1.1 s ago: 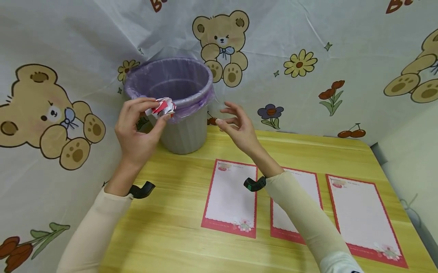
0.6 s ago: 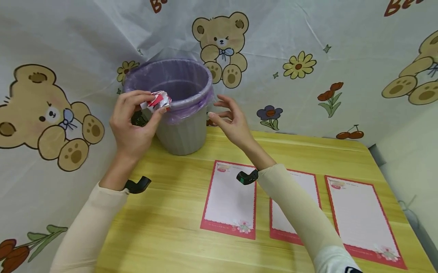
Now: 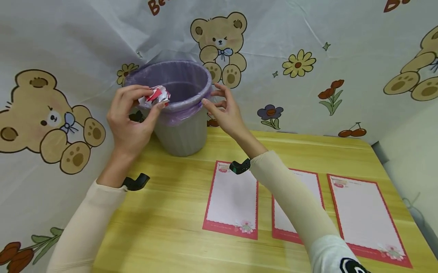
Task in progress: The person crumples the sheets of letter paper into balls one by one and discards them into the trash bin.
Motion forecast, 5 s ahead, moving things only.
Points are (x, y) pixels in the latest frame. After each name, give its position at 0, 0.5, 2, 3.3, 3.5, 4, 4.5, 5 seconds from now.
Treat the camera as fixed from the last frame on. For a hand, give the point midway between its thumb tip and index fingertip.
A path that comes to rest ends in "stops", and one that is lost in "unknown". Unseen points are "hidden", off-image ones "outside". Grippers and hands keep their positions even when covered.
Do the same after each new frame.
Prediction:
crumpled red and white paper ball: (157, 96) (155, 93) (160, 85) (158, 74) (159, 76) hidden hidden hidden
left hand: (158, 96) (156, 92) (159, 85) (161, 69) (161, 69) (162, 73) (161, 75) (157, 78)
right hand: (211, 92) (210, 80) (207, 81) (207, 81) (207, 80) (208, 80) (207, 80) (211, 83)

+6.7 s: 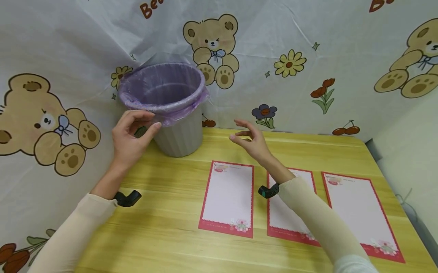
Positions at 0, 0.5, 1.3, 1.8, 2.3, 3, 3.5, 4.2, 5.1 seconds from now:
red-bordered letter paper: (229, 197) (229, 197) (229, 197) (229, 197) (229, 197) (229, 195) (227, 198) (229, 200) (244, 200)
left hand: (158, 121) (178, 143) (206, 167) (216, 183) (214, 190) (214, 190) (213, 193) (214, 193) (230, 196)
right hand: (236, 129) (245, 144) (253, 171) (253, 186) (251, 193) (249, 196) (245, 194) (247, 196) (255, 194)

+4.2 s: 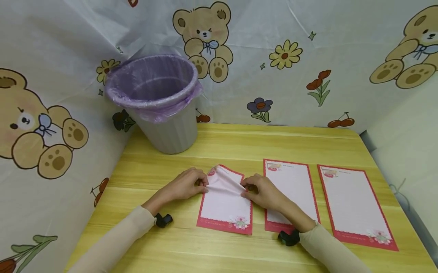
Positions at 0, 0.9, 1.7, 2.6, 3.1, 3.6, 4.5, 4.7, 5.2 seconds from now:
red-bordered letter paper: (225, 197) (241, 197) (245, 190) (249, 197) (252, 198) (250, 196) (248, 200) stops
left hand: (210, 190) (227, 193) (240, 188) (243, 195) (243, 198) (245, 192) (249, 187) (248, 186) (240, 184)
right hand: (244, 192) (252, 190) (250, 184) (246, 187) (251, 185) (251, 186) (252, 191) (254, 189) (255, 188)

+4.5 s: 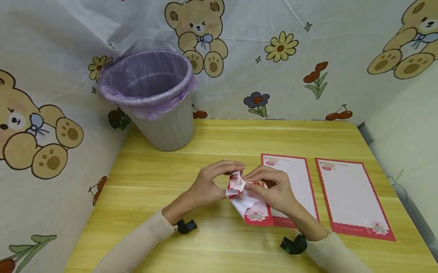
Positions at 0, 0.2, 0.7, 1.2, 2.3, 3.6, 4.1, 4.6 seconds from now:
red-bordered letter paper: (245, 196) (246, 196) (247, 197) (241, 188) (241, 190) (247, 181) (245, 183) (244, 178)
left hand: (245, 182) (245, 181) (236, 180) (230, 171) (239, 179) (242, 182) (237, 186) (234, 180)
right hand: (249, 186) (251, 185) (251, 183) (259, 179) (250, 184) (255, 180) (252, 183) (250, 177)

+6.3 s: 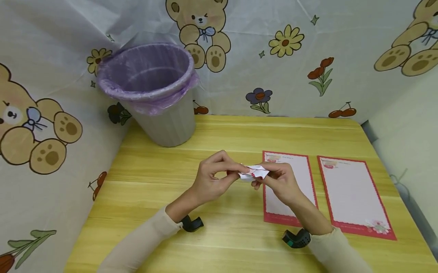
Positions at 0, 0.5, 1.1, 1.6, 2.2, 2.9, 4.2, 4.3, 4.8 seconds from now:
red-bordered letter paper: (253, 173) (253, 172) (249, 172) (249, 174) (248, 188) (249, 181) (242, 181) (244, 185) (247, 182)
left hand: (246, 173) (248, 175) (244, 177) (243, 178) (246, 182) (246, 175) (245, 180) stops
right hand: (256, 175) (258, 172) (258, 173) (258, 178) (254, 193) (256, 186) (257, 188) (257, 191) (256, 185)

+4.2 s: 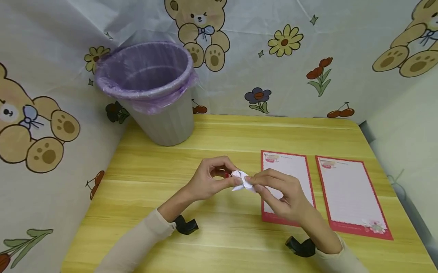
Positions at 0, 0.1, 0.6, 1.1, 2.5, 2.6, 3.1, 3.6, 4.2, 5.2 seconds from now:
red-bordered letter paper: (240, 180) (242, 184) (245, 182) (251, 184) (245, 180) (245, 180) (247, 185) (250, 185) (250, 176) (248, 179)
left hand: (243, 180) (244, 183) (244, 182) (249, 185) (241, 179) (240, 178) (242, 185) (245, 189) (251, 188) (248, 185)
right hand: (255, 188) (256, 191) (254, 185) (259, 188) (253, 181) (253, 183) (252, 190) (252, 188) (255, 179) (255, 183)

